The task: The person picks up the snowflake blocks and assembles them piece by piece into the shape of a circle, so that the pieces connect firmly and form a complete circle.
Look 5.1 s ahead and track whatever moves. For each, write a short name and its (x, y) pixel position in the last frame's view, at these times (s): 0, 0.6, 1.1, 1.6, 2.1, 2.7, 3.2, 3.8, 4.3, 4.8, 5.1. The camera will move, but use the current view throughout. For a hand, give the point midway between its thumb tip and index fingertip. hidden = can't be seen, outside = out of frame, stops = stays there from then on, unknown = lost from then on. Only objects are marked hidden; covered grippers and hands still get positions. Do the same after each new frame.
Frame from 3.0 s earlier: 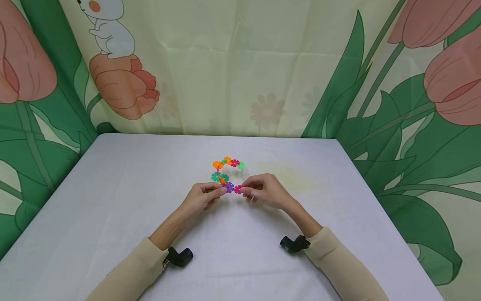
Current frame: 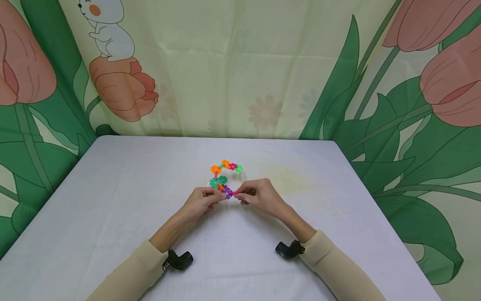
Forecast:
pink snowflake block: (234, 193) (233, 190) (230, 188) (225, 185) (225, 185) (224, 185) (224, 185) stops
purple snowflake block: hidden hidden hidden (223, 189) (223, 189) (227, 187) (236, 185) (234, 189) stops
left hand: (226, 199) (227, 196) (225, 193) (219, 188) stops
right hand: (238, 198) (237, 195) (234, 194) (229, 192) (224, 192) (229, 195) (237, 195) (237, 198) stops

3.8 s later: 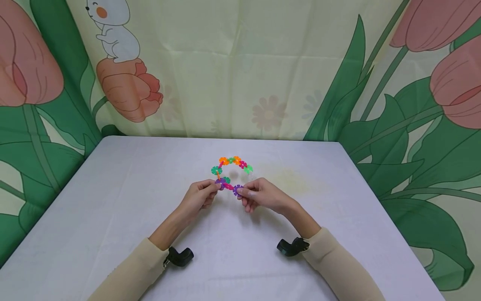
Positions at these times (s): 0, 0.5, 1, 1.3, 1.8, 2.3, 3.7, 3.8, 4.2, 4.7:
multicolored snowflake block chain: (227, 167) (228, 168) (228, 169) (228, 168) (228, 169) (227, 167) (224, 163) (222, 160) (216, 153) (215, 153)
pink snowflake block: (229, 186) (229, 188) (229, 189) (229, 189) (228, 190) (227, 187) (218, 176) (216, 174) (209, 168) (209, 168)
purple snowflake block: (238, 191) (237, 192) (236, 192) (236, 193) (235, 194) (234, 190) (224, 180) (222, 178) (216, 172) (215, 171)
left hand: (223, 189) (223, 190) (223, 190) (223, 191) (224, 192) (223, 189) (224, 185) (221, 182) (216, 176) (214, 174)
right hand: (240, 199) (240, 200) (239, 200) (239, 201) (238, 202) (237, 198) (230, 192) (229, 192) (223, 185) (216, 187)

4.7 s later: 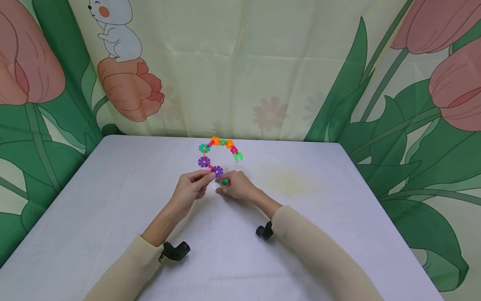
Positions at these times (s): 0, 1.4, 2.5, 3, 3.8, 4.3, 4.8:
multicolored snowflake block chain: (218, 153) (228, 163) (231, 167) (231, 168) (231, 169) (230, 170) (235, 169)
pink snowflake block: (211, 168) (219, 175) (223, 178) (223, 179) (222, 182) (223, 183) (225, 179)
purple snowflake block: (218, 171) (226, 180) (229, 184) stops
white snowflake block: (215, 185) (240, 185) (239, 184) stops
left hand: (217, 175) (225, 184) (229, 188) stops
right hand: (217, 187) (244, 190) (241, 190) stops

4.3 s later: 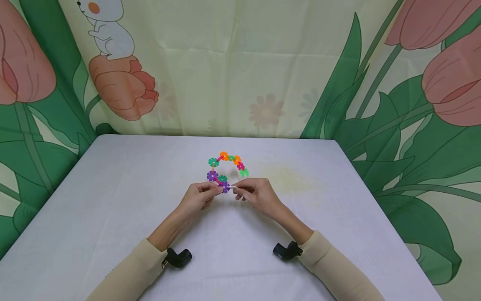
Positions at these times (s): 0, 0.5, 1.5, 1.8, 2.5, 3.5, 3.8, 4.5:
multicolored snowflake block chain: (225, 169) (230, 167) (217, 156) (217, 155) (218, 157) (219, 158) (221, 160) (226, 163)
pink snowflake block: (218, 181) (220, 177) (206, 167) (206, 166) (206, 168) (207, 168) (209, 170) (213, 173)
purple snowflake block: (224, 187) (225, 184) (211, 172) (211, 172) (212, 173) (212, 174) (214, 176) (217, 178)
white snowflake block: (232, 186) (232, 185) (220, 173) (220, 173) (221, 173) (222, 175) (223, 176) (226, 181)
teal green snowflake block: (223, 178) (223, 178) (223, 178) (222, 179) (223, 183) (227, 186) (232, 191) (236, 187)
left hand: (224, 192) (225, 188) (213, 176) (212, 176) (213, 177) (214, 178) (215, 180) (218, 183)
right hand: (235, 191) (234, 190) (226, 181) (224, 181) (226, 185) (231, 189) (237, 192) (241, 191)

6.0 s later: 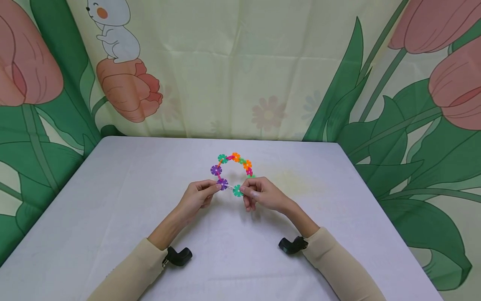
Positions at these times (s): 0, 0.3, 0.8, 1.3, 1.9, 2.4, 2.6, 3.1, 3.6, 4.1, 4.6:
left hand: (223, 188) (223, 188) (223, 188) (223, 189) (224, 189) (224, 186) (226, 188) (233, 195) stops
right hand: (244, 195) (243, 196) (242, 194) (241, 194) (241, 193) (240, 198) (240, 197) (238, 198) (245, 186) (254, 183) (250, 189)

